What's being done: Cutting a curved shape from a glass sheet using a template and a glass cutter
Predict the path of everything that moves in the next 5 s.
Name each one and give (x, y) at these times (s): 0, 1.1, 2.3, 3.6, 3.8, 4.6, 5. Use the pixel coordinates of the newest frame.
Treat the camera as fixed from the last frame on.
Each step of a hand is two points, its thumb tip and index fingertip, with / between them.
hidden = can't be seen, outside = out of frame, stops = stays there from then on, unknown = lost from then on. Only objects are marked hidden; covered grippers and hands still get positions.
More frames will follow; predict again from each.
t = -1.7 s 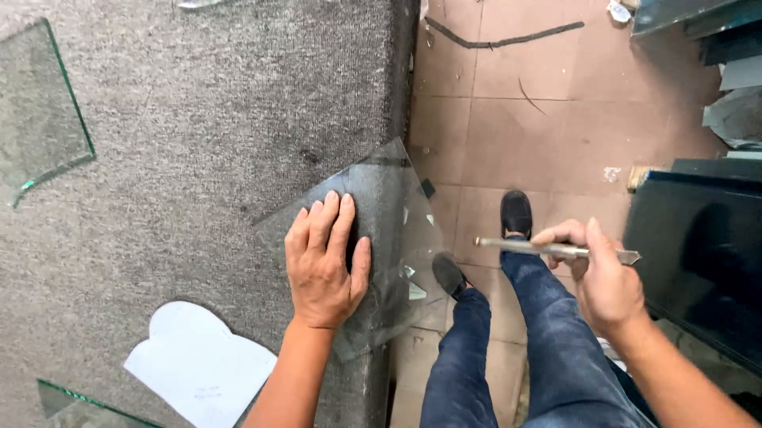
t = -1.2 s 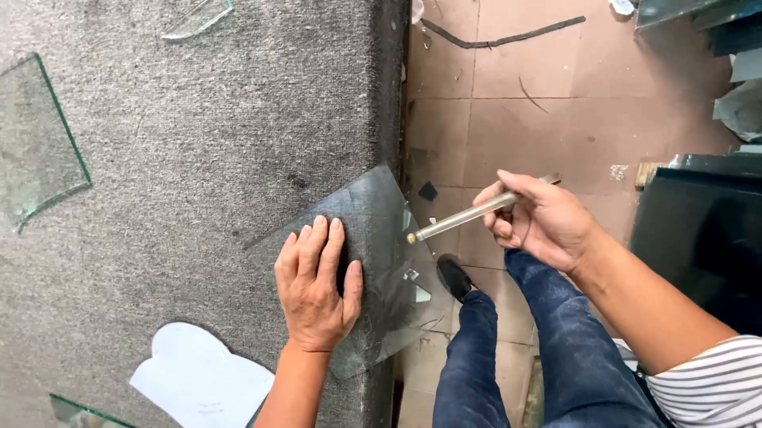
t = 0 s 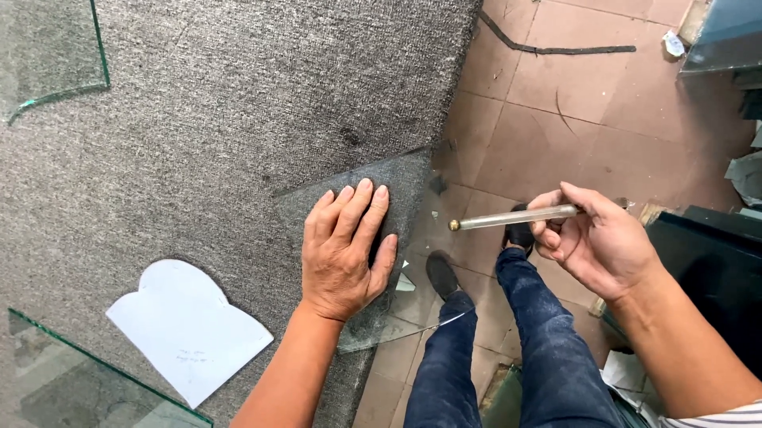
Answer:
clear glass piece with scalloped edge: (369, 250) (371, 246) (383, 241) (374, 244) (370, 248) (379, 244) (381, 243)
glass cutter with brass end: (533, 215) (528, 212) (525, 209) (511, 183) (540, 231) (530, 245) (536, 251)
right hand: (565, 186)/(532, 209) (562, 188)/(528, 205) (554, 197)/(518, 203) (561, 172)/(521, 176) (578, 212)/(545, 216) (562, 226)/(528, 230) (566, 231)/(531, 234)

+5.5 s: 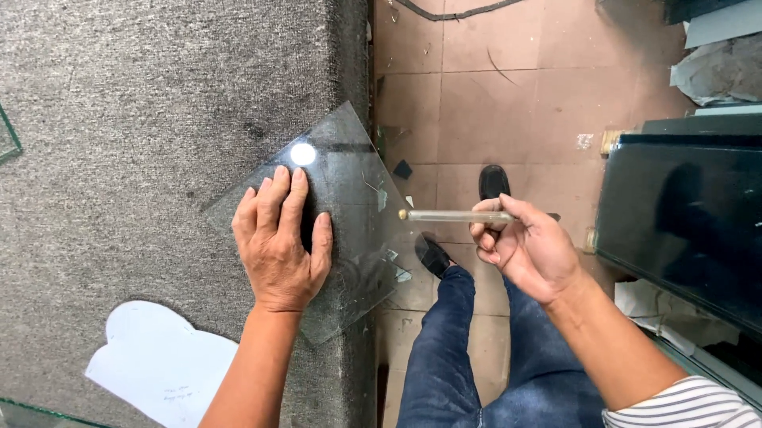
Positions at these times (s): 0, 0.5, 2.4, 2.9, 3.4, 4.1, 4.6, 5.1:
clear glass piece with scalloped edge: (312, 224) (313, 228) hidden hidden (232, 170) (267, 192) stops
glass cutter with brass end: (479, 216) (488, 258) hidden hidden (88, 133) stops
blue-handled pliers: hidden hidden outside outside (547, 182) (378, 322) (381, 316) (382, 316)
right hand: (506, 198)/(476, 206) (509, 231)/(489, 247) outside outside (570, 245)/(560, 231) (426, 325)/(410, 317) (433, 324)/(431, 326) (428, 317)/(431, 323)

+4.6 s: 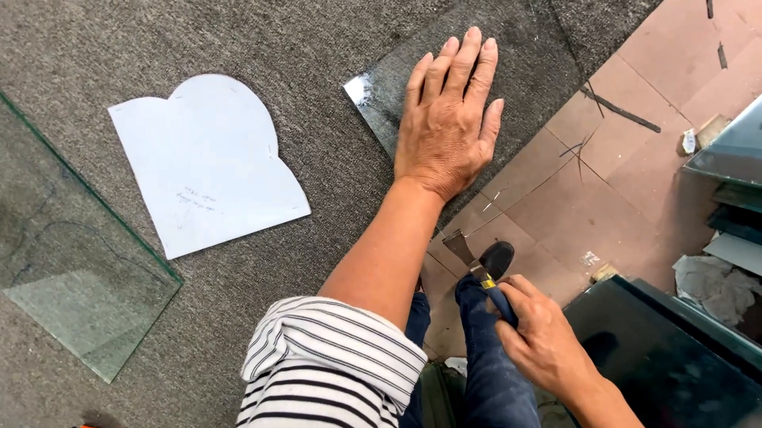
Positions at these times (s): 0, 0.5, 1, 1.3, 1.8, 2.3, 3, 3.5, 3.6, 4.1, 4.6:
clear glass piece with scalloped edge: (464, 101) (468, 104) (465, 104) (472, 101) (476, 103) (481, 102) (475, 96) (477, 94) (479, 96) (465, 109) (466, 108)
blue-handled pliers: (487, 282) (489, 282) (541, 253) (568, 236) (562, 242) (566, 240) (640, 173) (649, 166) (650, 169) (535, 261) (589, 229)
left hand: (499, 101)/(492, 42) (499, 102)/(492, 43) (500, 105)/(496, 42) (501, 101)/(501, 41) (499, 105)/(499, 42) (501, 103)/(502, 43) (500, 106)/(499, 45) (501, 103)/(501, 43) (502, 103)/(505, 42) (476, 91)/(478, 49) (478, 91)/(478, 48)
right hand: (501, 318)/(496, 318) (498, 310)/(498, 316) (545, 292)/(532, 282) (570, 276)/(552, 268) (556, 284)/(549, 282) (556, 280)/(553, 278) (656, 214)/(651, 213) (653, 204)/(646, 204) (652, 208)/(646, 208) (529, 306)/(520, 284) (587, 272)/(579, 263)

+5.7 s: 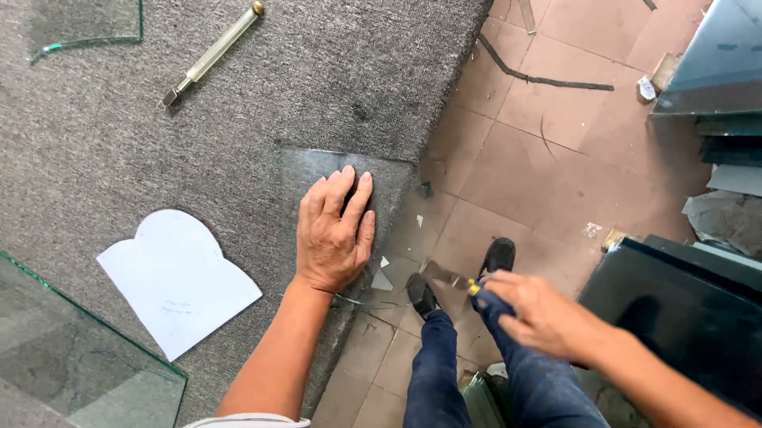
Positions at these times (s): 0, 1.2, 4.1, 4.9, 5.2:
clear glass piece with scalloped edge: (351, 228) (352, 230) (240, 132) (129, 117) (118, 164)
blue-handled pliers: (474, 288) (482, 241) outside outside outside
left hand: (370, 212)/(368, 179) (370, 210)/(369, 175) (122, 208)/(137, 219) (163, 166)/(162, 173) (146, 198)/(132, 201)
right hand: (500, 313)/(484, 308) (514, 265)/(501, 263) outside outside (425, 21)/(404, 16)

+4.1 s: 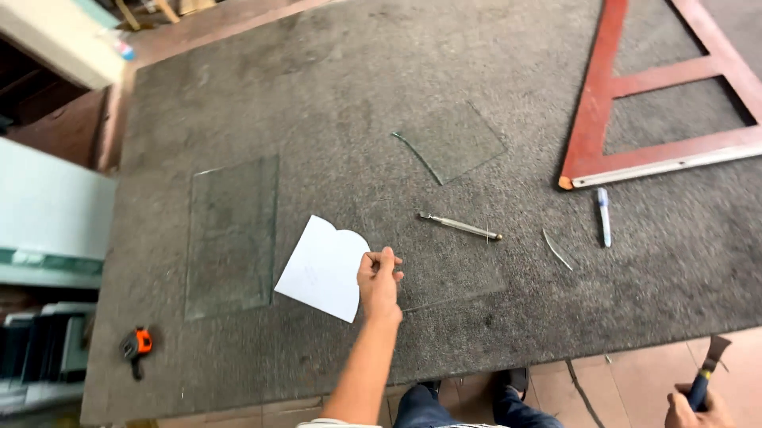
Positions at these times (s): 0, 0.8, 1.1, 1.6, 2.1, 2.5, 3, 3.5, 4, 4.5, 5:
clear glass piece with scalloped edge: (441, 262) (414, 208) (375, 198) (355, 175) (352, 157) (370, 146) (380, 143) stops
glass cutter with brass end: (460, 226) (460, 226) (460, 226) (460, 226) (460, 226) (460, 226) (454, 216) (475, 253) (404, 276) (424, 268) (428, 258)
blue-handled pliers: (704, 377) (709, 282) stops
white scalloped paper template: (324, 267) (324, 267) (324, 267) (324, 267) (324, 267) (324, 267) (330, 257) (323, 264) (317, 251) (279, 345) (246, 338)
glass offcut with concave edge: (454, 141) (454, 141) (454, 141) (444, 140) (426, 117) (497, 108) (459, 125) stops
left hand: (388, 250)/(389, 261) (415, 254)/(414, 258) (379, 235)/(375, 232) (354, 198)/(351, 200) (354, 178)/(347, 177) (378, 156)/(367, 174) (358, 281)/(356, 282) (294, 332)/(303, 332) (306, 274)/(303, 283) (265, 374)/(268, 373) (225, 361)/(219, 363)
right hand: (671, 390)/(671, 393) (593, 317)/(595, 297) (556, 319)/(550, 305) (476, 163)/(477, 172) (464, 140)/(466, 139) (521, 146)/(523, 144) (465, 228)/(471, 218) (467, 265)/(476, 267) (389, 281)/(389, 288) (383, 254)/(392, 239) (271, 212)/(275, 213)

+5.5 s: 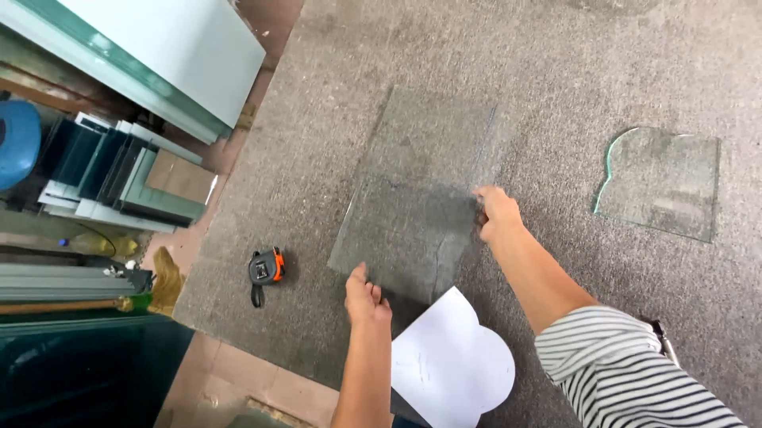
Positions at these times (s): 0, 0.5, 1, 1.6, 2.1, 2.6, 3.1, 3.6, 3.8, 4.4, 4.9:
glass cutter with brass end: (667, 347) (667, 347) (667, 347) (667, 347) (670, 378) (547, 270) (415, 265) (412, 274) stops
white scalloped paper template: (450, 363) (450, 363) (432, 351) (527, 360) (524, 353) stops
rectangular glass sheet with pen marks: (417, 193) (414, 176) (670, 329) outside outside outside (643, 416) (621, 399) (627, 403) (620, 399) (614, 404)
left hand: (364, 266)/(362, 277) (334, 257)/(342, 256) (388, 370)/(354, 369) (496, 306)/(493, 290) (724, 399)/(666, 384) (549, 299)/(543, 297) (432, 294)/(426, 291) (464, 342)/(461, 336) (477, 343)/(467, 332) (482, 338)/(466, 318) (481, 335)/(468, 314)
right hand: (476, 193)/(499, 199) (464, 171)/(458, 159) (735, 386)/(735, 349) outside outside outside outside outside outside outside outside

